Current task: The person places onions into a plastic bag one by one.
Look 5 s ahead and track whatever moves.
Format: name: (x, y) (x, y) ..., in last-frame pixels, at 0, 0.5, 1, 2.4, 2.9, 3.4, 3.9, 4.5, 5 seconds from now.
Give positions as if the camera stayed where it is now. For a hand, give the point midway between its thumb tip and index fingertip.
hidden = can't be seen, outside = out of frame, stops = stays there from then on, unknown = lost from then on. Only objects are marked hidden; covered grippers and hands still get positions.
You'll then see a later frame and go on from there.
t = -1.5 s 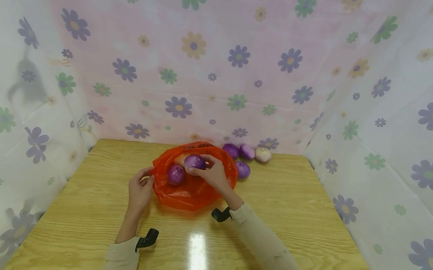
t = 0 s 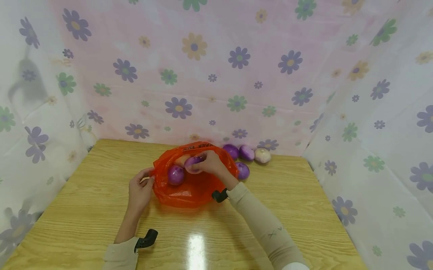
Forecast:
right hand: (196, 163) (191, 168) (193, 165) (243, 161) (250, 170) (246, 169) (245, 169) (247, 171) (252, 170)

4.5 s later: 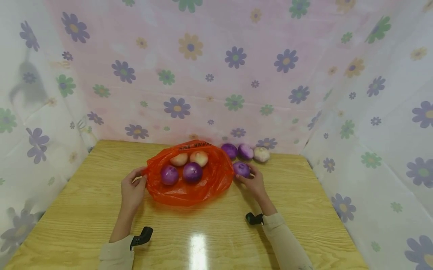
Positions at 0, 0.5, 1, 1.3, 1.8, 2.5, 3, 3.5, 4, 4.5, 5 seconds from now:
light purple onion: (242, 170) (243, 167) (238, 169) (228, 174) (212, 179) (194, 174) (186, 167) (179, 162) stops
right hand: (245, 170) (251, 168) (244, 171) (234, 177) (218, 180) (200, 175) (192, 165) (185, 160) (184, 157) (187, 158) (205, 154)

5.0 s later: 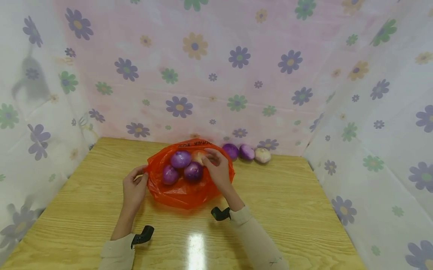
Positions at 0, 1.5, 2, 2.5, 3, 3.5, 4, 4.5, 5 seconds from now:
white onion: (262, 155) (262, 155) (262, 154) (262, 154) (261, 154) (263, 157) (260, 155) (250, 155) (229, 159)
right hand: (207, 154) (269, 158) (269, 153) (268, 153) (266, 152) (269, 155) (267, 153) (257, 154) (237, 160)

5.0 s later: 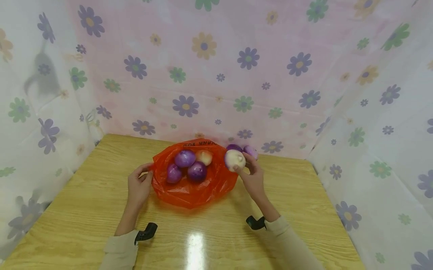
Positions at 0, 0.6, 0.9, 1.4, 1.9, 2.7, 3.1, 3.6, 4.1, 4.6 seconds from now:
white onion: (235, 160) (209, 164) (206, 158) (204, 152) (203, 154) (208, 155) stops
right hand: (242, 161) (216, 163) (212, 156) (210, 149) (209, 151) (220, 145) (242, 144) (259, 151) stops

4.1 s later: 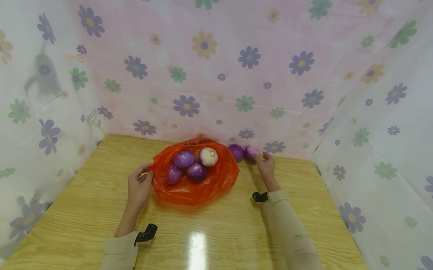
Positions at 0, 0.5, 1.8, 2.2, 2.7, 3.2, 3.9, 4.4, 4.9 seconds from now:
pale pinkish purple onion: (252, 154) (252, 153) (252, 148) (238, 148) (193, 172) (179, 176) (180, 171) (179, 179) (176, 179)
right hand: (263, 154) (261, 153) (260, 148) (244, 149) (198, 171) (183, 176) (183, 171) (188, 170) (215, 159)

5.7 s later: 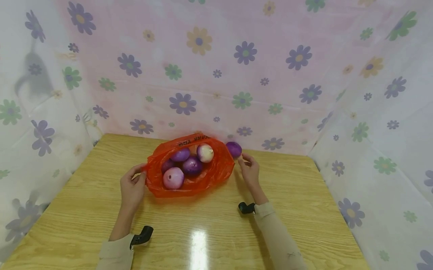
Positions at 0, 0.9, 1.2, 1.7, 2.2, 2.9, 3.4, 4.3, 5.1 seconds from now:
deep purple onion: (233, 150) (234, 149) (234, 148) (237, 151) (245, 153) (222, 163) (197, 171) (186, 181) (184, 174)
right hand: (245, 157) (240, 148) (242, 149) (244, 150) (253, 153) (232, 164) (205, 170) (191, 176) (191, 171)

